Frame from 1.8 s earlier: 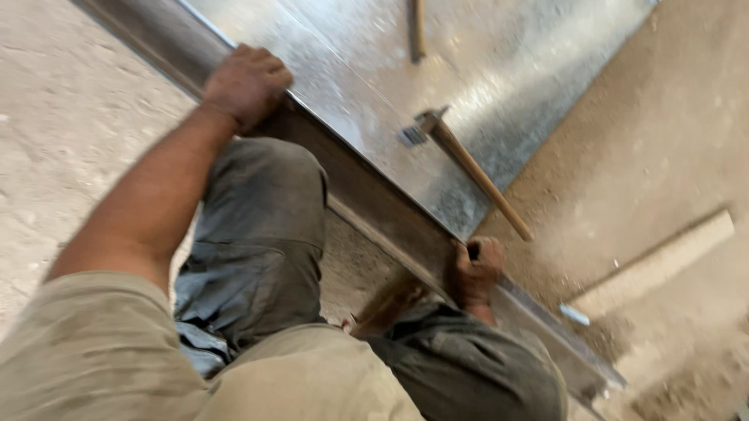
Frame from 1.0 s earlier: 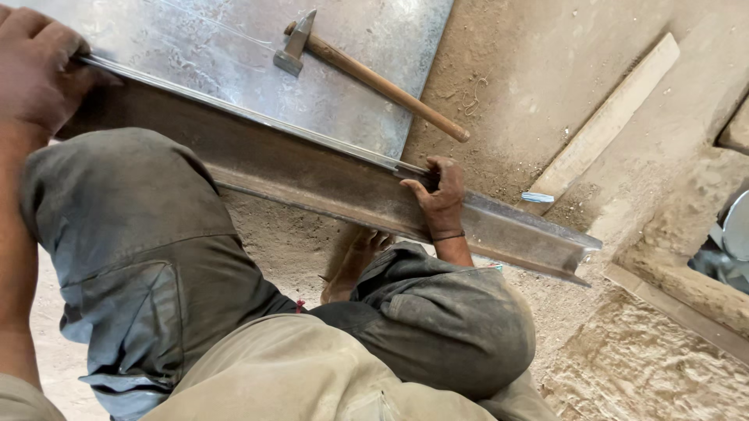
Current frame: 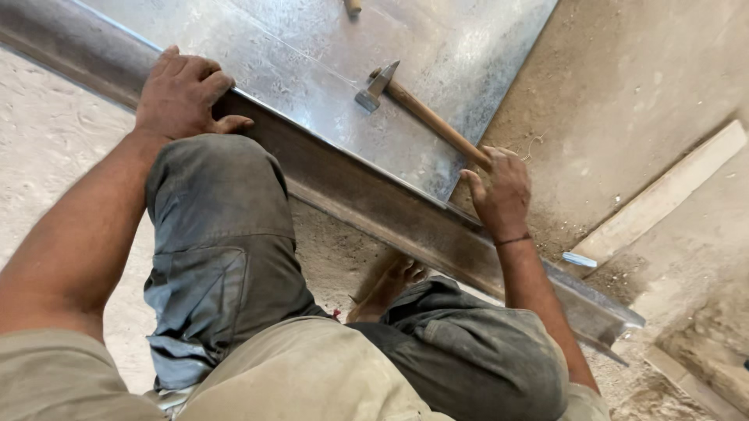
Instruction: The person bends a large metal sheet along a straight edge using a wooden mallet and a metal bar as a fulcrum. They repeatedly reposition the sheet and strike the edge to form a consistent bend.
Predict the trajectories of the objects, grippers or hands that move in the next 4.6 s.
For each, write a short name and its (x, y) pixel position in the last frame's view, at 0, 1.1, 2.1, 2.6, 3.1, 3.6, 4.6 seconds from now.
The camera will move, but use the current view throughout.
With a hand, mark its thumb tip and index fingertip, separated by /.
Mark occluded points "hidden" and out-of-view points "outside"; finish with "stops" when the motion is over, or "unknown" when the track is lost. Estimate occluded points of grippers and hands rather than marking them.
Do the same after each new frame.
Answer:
galvanized metal sheet: (363, 64) outside outside outside outside outside outside
steel hammer with wooden handle: (421, 113) outside stops
left hand: (252, 125)/(232, 75) (240, 110)/(229, 78) (235, 116)/(232, 86) (237, 131)/(236, 95) (251, 129)/(243, 98) (244, 128)/(239, 97) (235, 96)/(233, 87)
right hand: (463, 171)/(485, 151) (97, 68)/(80, 34) (296, 137)/(292, 92) (284, 134)/(288, 114) (299, 143)/(302, 124) (292, 141)/(298, 119) (382, 180)/(393, 176)

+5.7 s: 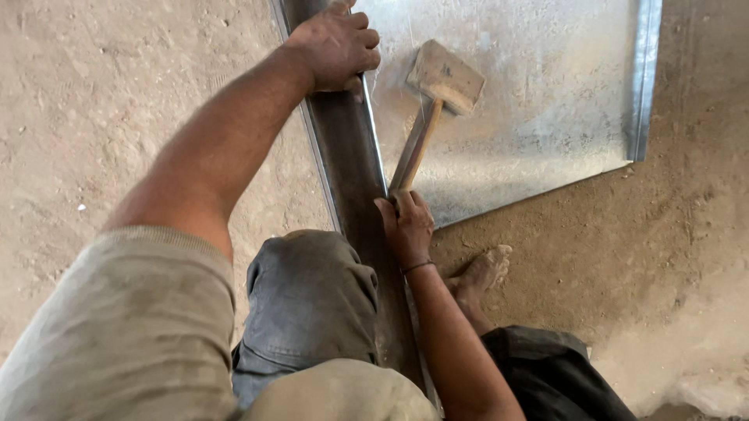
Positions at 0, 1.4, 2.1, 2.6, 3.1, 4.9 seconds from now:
galvanized metal sheet: (509, 94) (496, 127) (500, 151) (498, 131) (499, 153) (498, 137)
wooden mallet: (435, 102) (466, 99) (458, 231) (513, 223) (727, 365) (452, 203)
left hand: (354, 89)/(365, 60) (370, 131)/(380, 108) (379, 127)/(380, 111) (378, 134)/(387, 117) (384, 125)/(386, 114) (376, 111)/(381, 92)
right hand: (381, 198)/(392, 198) (424, 195)/(428, 183) (455, 314)/(446, 321) (463, 316)/(452, 330) (505, 336)/(477, 322) (444, 266)/(434, 277)

